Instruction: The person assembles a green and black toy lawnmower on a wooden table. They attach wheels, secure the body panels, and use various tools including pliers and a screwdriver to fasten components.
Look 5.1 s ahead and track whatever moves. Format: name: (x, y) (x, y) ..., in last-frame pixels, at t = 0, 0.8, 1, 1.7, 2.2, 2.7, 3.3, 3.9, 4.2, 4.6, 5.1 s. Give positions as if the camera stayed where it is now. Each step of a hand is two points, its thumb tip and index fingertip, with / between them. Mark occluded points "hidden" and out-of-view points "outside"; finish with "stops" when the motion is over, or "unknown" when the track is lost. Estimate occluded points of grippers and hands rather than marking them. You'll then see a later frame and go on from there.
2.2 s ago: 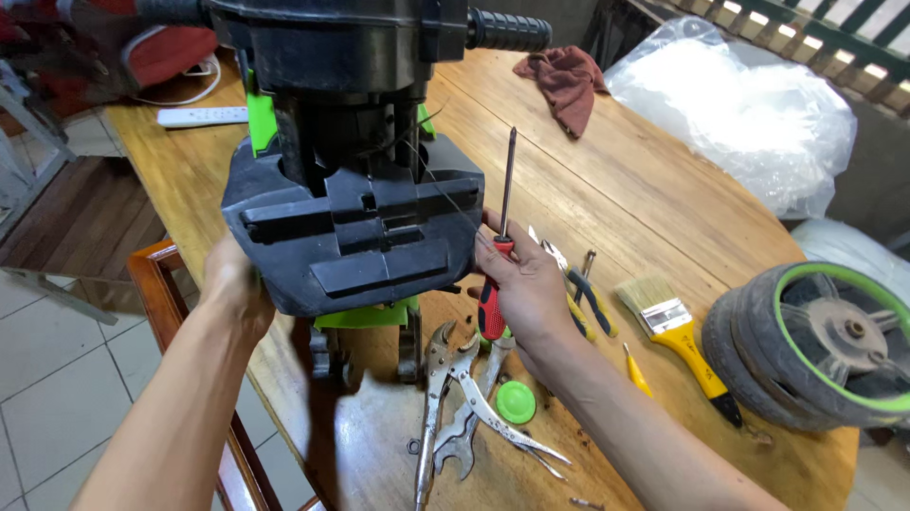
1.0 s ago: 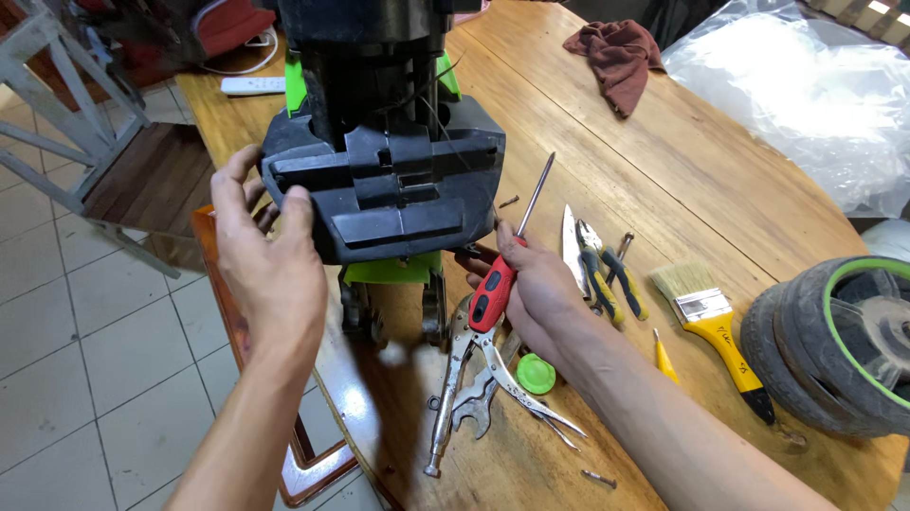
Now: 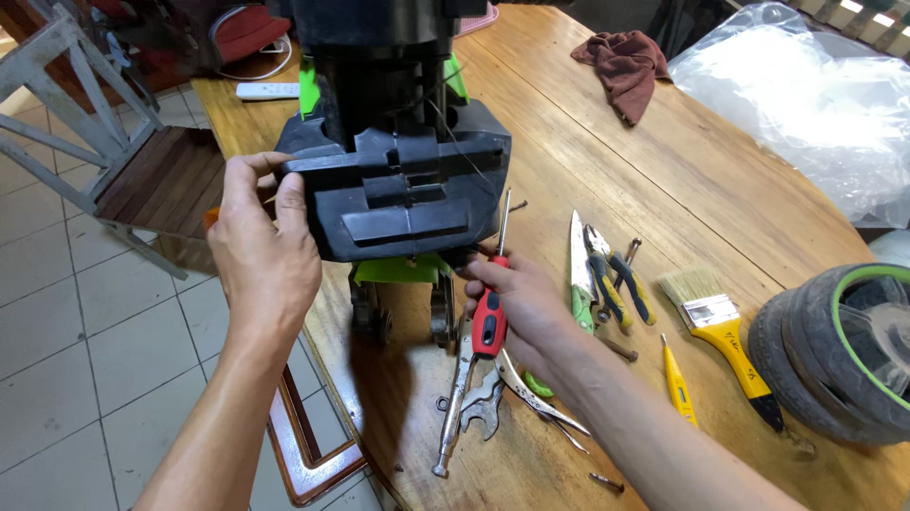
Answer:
green and black toy vehicle: (391, 128) (379, 131) (382, 127) (382, 126) (384, 126) (386, 123) (393, 115) (422, 114) (413, 120) stops
red-handled screwdriver: (498, 277) (495, 280) (482, 292) (510, 276) (519, 272) (516, 267) (519, 245) (517, 249) (511, 250) (502, 258) (513, 236)
left hand: (296, 174)/(286, 165) (372, 278)/(337, 270) (368, 259)/(360, 243) (390, 266)/(408, 248) (365, 242)/(371, 192) (368, 237)/(381, 208) (330, 225)/(245, 196) (413, 83)/(285, 41) (397, 104)/(275, 37) (392, 90)/(311, 22) (395, 126)/(303, 72)
right hand: (475, 261)/(473, 257) (474, 261)/(467, 250) (459, 265)/(456, 258) (499, 250)/(485, 248) (510, 241)/(493, 242) (510, 234)/(493, 238) (519, 206)/(492, 215) (502, 215)/(487, 216) (491, 219)/(478, 217) (478, 232)/(468, 229) (493, 255)/(508, 206)

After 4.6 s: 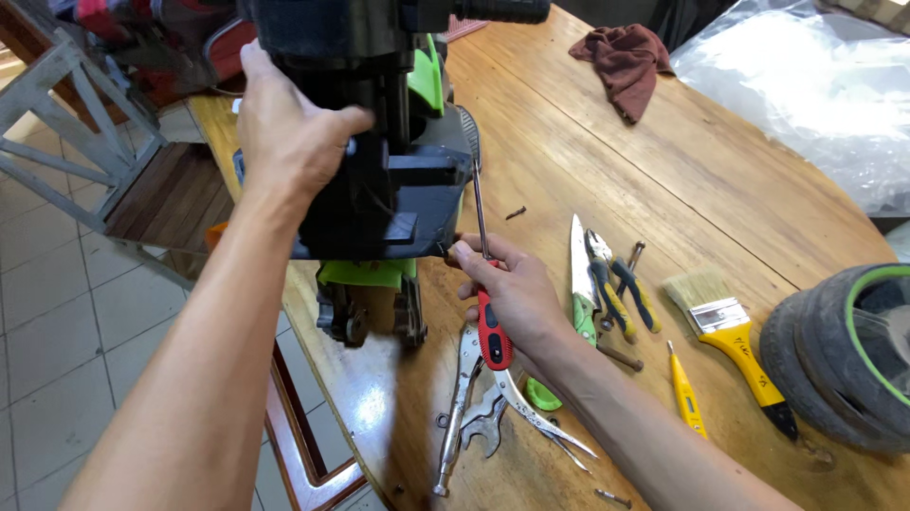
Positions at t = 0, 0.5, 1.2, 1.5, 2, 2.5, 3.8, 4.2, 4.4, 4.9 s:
green and black toy vehicle: (373, 142) (378, 139) (453, 121) (433, 110) (463, 85) (463, 85) (460, 115) (475, 141) (472, 141) (448, 146)
red-handled screwdriver: (488, 274) (498, 249) (543, 200) (549, 194) (570, 183) (602, 177) (517, 200) (534, 224) (535, 229) (499, 235)
left hand: (362, 111)/(272, 49) (367, 148)/(266, 103) (409, 104)/(325, 83) (424, 128)/(384, 114) (479, 113)/(464, 101) (499, 109)/(502, 99) (434, 33)/(468, 14) (470, 21)/(511, 35) (509, 40)/(528, 54) (421, 132)/(402, 126)
right hand: (461, 249)/(452, 245) (478, 271)/(492, 218) (541, 207)/(520, 196) (549, 201)/(530, 201) (570, 187)/(546, 186) (608, 179)/(579, 177) (524, 219)/(501, 200) (543, 246)/(520, 227) (540, 258)/(525, 231) (512, 261)/(495, 226)

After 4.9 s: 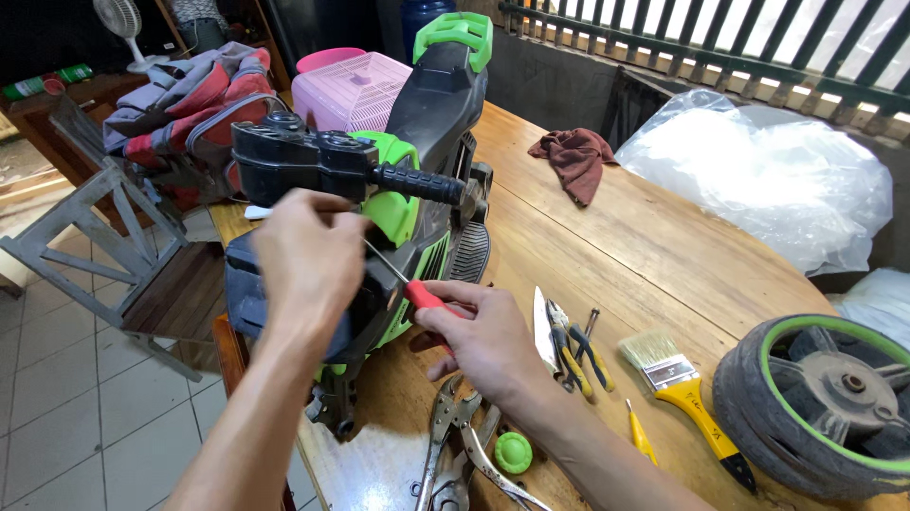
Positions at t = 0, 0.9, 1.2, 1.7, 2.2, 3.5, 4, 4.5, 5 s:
green and black toy vehicle: (377, 227) (371, 221) (359, 214) (330, 213) (311, 201) (303, 206) (301, 210) (312, 208) (313, 206)
red-handled screwdriver: (417, 294) (398, 287) (381, 277) (333, 278) (293, 266) (281, 261) (289, 260) (289, 252) (323, 252)
left hand: (352, 218)/(341, 214) (291, 153)/(254, 157) (266, 142)/(244, 139) (200, 135)/(200, 142) (177, 127)/(191, 138) (199, 134)/(211, 150) (191, 149)/(217, 141) (220, 253)/(209, 255) (228, 258)/(215, 266)
right hand: (423, 314)/(419, 287) (403, 307)/(398, 285) (380, 297)/(382, 280) (335, 293)/(332, 284) (292, 279)/(289, 289) (292, 268)/(280, 295) (293, 269)/(290, 281) (301, 254)/(292, 268) (326, 272)/(335, 251)

